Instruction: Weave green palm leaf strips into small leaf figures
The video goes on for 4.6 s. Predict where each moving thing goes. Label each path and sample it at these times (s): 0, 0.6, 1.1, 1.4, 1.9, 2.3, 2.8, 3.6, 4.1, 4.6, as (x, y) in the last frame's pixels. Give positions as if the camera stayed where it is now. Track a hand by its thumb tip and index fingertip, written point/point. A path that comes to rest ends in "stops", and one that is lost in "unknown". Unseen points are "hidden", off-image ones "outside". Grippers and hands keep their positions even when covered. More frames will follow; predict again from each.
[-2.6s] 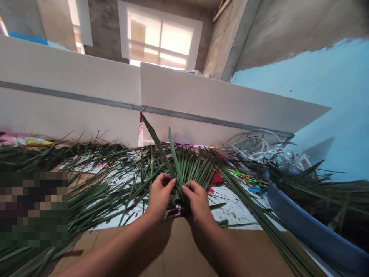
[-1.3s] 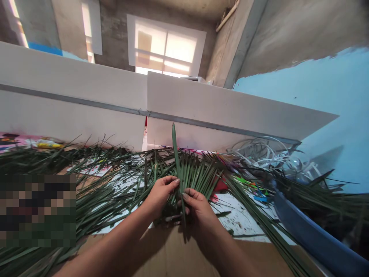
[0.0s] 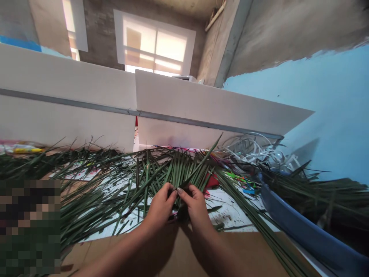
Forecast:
small bunch of green palm leaf strips: (195, 172) (198, 181) (207, 186) (207, 182) (195, 175) (197, 199) outside hidden hidden hidden
left hand: (178, 191)/(174, 197) (183, 195)/(177, 202) (192, 201)/(183, 207) (192, 196)/(183, 204) (188, 200)/(179, 206) (184, 248)/(182, 249) unknown
right hand: (178, 189)/(181, 193) (203, 174)/(207, 180) (232, 167)/(233, 171) (223, 167)/(221, 170) (190, 181)/(194, 190) (199, 186)/(202, 192) unknown

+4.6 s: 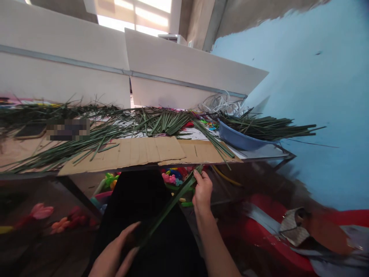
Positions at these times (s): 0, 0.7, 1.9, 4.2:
small bunch of green palm leaf strips: (169, 209) (164, 189) (168, 195) (170, 177)
left hand: (137, 244)/(142, 222) (150, 218)/(153, 214) (157, 220)/(150, 231) (154, 212)/(152, 223)
right hand: (194, 171)/(195, 174) (188, 173)/(189, 171) (173, 183)/(174, 179) (158, 195)/(155, 193)

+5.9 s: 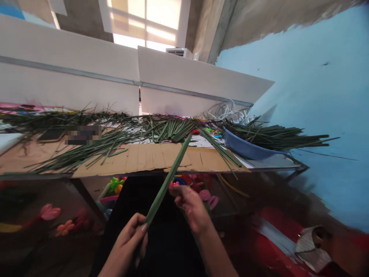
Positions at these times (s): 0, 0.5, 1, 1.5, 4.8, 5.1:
small bunch of green palm leaf strips: (167, 183) (174, 191) (171, 213) (177, 208) hidden (174, 155)
left hand: (150, 224)/(147, 232) (161, 227)/(155, 235) unknown
right hand: (184, 187)/(177, 186) (166, 198)/(164, 197) (187, 183)/(187, 183) (193, 176)/(196, 175) unknown

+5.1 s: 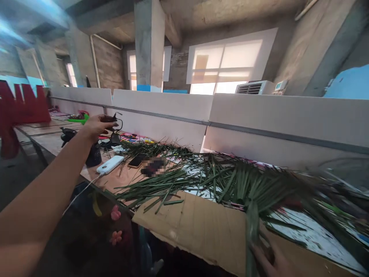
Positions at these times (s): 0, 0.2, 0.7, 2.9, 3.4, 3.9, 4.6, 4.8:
small bunch of green palm leaf strips: (252, 237) (249, 261) (249, 261) (249, 261) (249, 261) (249, 261) (239, 264) (243, 266)
dark-framed eyeglasses: (115, 131) (138, 133) (226, 258) hidden hidden hidden hidden hidden
left hand: (119, 123)/(116, 121) (135, 129)/(131, 128) outside unknown
right hand: (256, 239)/(255, 232) (268, 247)/(265, 236) outside unknown

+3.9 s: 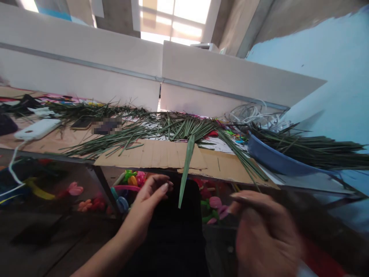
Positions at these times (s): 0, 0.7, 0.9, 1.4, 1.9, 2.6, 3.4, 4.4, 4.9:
small bunch of green palm leaf strips: (187, 167) (182, 171) (184, 171) (185, 175) (188, 178) (189, 180) (192, 180) (193, 181) (190, 188)
left hand: (167, 185)/(166, 182) (184, 205)/(174, 209) (181, 208)/(171, 213) (181, 212)/(172, 217) (179, 215)/(169, 217) (175, 218)/(165, 220) (174, 213)/(169, 222) (172, 214)/(169, 224) (172, 223)/(168, 233)
right hand: (239, 209)/(237, 202) (181, 198)/(183, 191) (177, 202)/(178, 199) (176, 208)/(176, 207) (174, 210)/(176, 211) (172, 212)/(173, 213) (173, 214)/(173, 214) (175, 211)/(178, 207) (184, 201)/(188, 201)

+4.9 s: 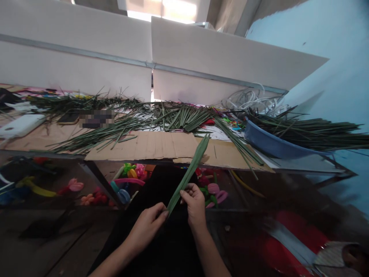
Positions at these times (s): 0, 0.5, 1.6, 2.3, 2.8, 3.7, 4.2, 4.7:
small bunch of green palm leaf strips: (187, 177) (187, 177) (186, 185) (190, 175) (187, 175) (190, 175) (189, 181) (191, 179)
left hand: (169, 212)/(166, 220) (172, 208)/(168, 215) (167, 216)/(160, 225) (170, 208)/(168, 217) (170, 208)/(168, 219) (176, 201)/(174, 209) (177, 203)/(174, 213) (179, 199)/(174, 208)
right hand: (180, 190)/(184, 190) (179, 192)/(182, 191) (194, 176)/(196, 175) (173, 204)/(173, 201) (180, 192)/(180, 193) (187, 179)/(189, 183) (197, 170)/(198, 173) (197, 166)/(197, 171)

